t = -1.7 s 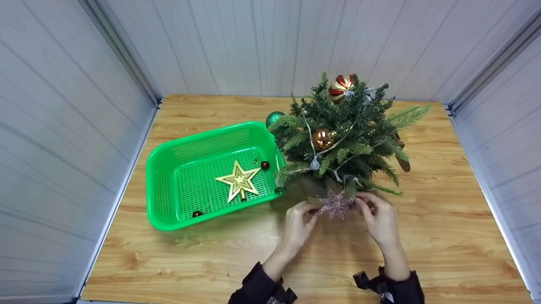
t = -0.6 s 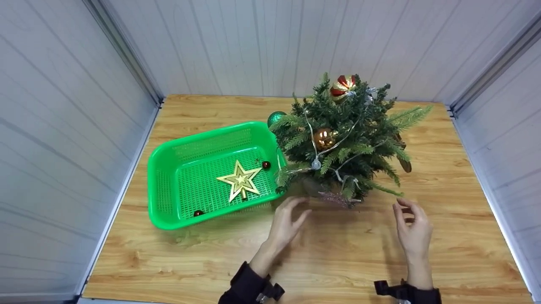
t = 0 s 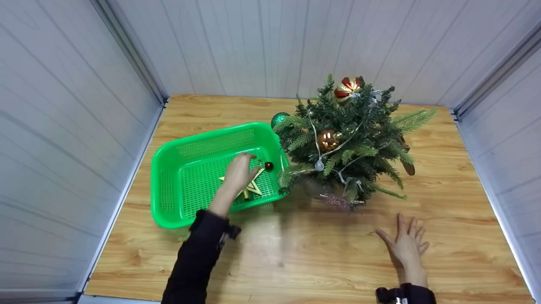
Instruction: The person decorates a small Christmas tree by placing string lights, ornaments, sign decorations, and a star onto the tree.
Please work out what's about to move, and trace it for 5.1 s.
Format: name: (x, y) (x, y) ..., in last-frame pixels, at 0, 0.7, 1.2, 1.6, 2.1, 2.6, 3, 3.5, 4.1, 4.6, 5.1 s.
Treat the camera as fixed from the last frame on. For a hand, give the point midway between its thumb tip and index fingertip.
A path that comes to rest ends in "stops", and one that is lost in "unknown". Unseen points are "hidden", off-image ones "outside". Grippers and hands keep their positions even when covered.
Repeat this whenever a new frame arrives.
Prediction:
small red ball ornament: (269, 166) (269, 166) (269, 158) (255, 127) (276, 160) (318, 218) (324, 227) (345, 232) (364, 205) (368, 204) (376, 197)
left hand: (257, 162) (266, 165) (264, 160) (258, 127) (281, 158) (323, 218) (331, 230) (359, 219) (373, 186) (378, 181) (383, 182)
right hand: (387, 219) (387, 219) (387, 220) (392, 221) (395, 210) (341, 214) (355, 224) (369, 217) (389, 189) (391, 181) (376, 189)

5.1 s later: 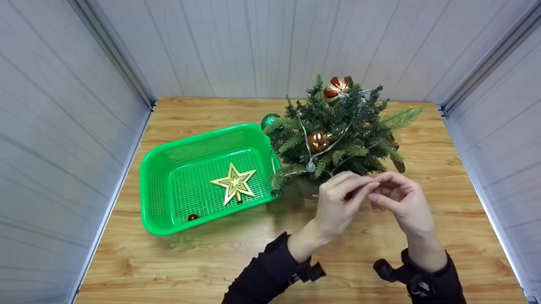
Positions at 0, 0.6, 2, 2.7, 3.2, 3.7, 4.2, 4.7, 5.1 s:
small red ball ornament: (367, 196) (375, 189) (395, 152) (376, 164) stops
small red ball ornament: (193, 218) (193, 218) (193, 218) (193, 218) (193, 218) (193, 218) (193, 218) (192, 215) (221, 189)
left hand: (374, 182) (378, 167) (387, 138) (366, 150) (360, 192) (253, 191) (204, 204) (198, 209) (229, 186)
right hand: (367, 189) (388, 158) (391, 118) (392, 137) (432, 161) (394, 204) (382, 212) stops

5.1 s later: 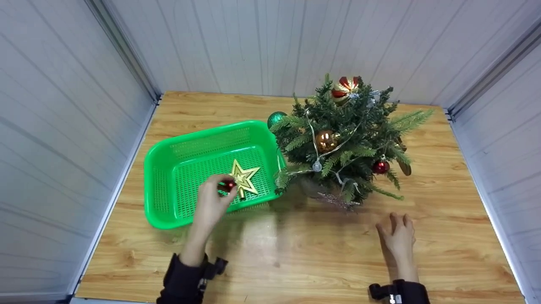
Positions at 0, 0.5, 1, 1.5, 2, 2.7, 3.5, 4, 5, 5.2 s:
small red ball ornament: (227, 186) (295, 223) (313, 239) (318, 241) (320, 231) (337, 200) (348, 176) (339, 182) (336, 180) (334, 178)
left hand: (233, 183) (297, 220) (315, 236) (319, 236) (333, 222) (341, 168) (340, 155) (339, 155) (339, 164) (327, 171)
right hand: (385, 215) (358, 219) (325, 238) (340, 230) (332, 220) (353, 167) (353, 150) (355, 151) (356, 166) (374, 174)

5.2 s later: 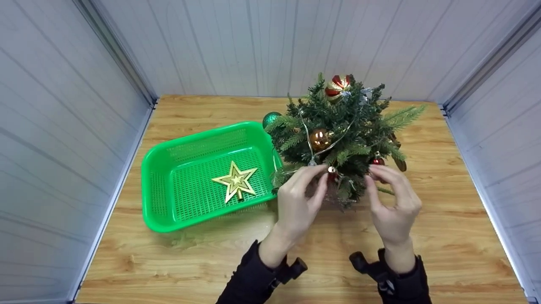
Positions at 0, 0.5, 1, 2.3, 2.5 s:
gold star tree topper: (235, 180) (235, 180) (235, 180) (228, 158) hidden
left hand: (321, 169) (248, 170) (232, 170) (207, 156) unknown
right hand: (368, 170) (391, 199) (374, 216) (385, 217) unknown

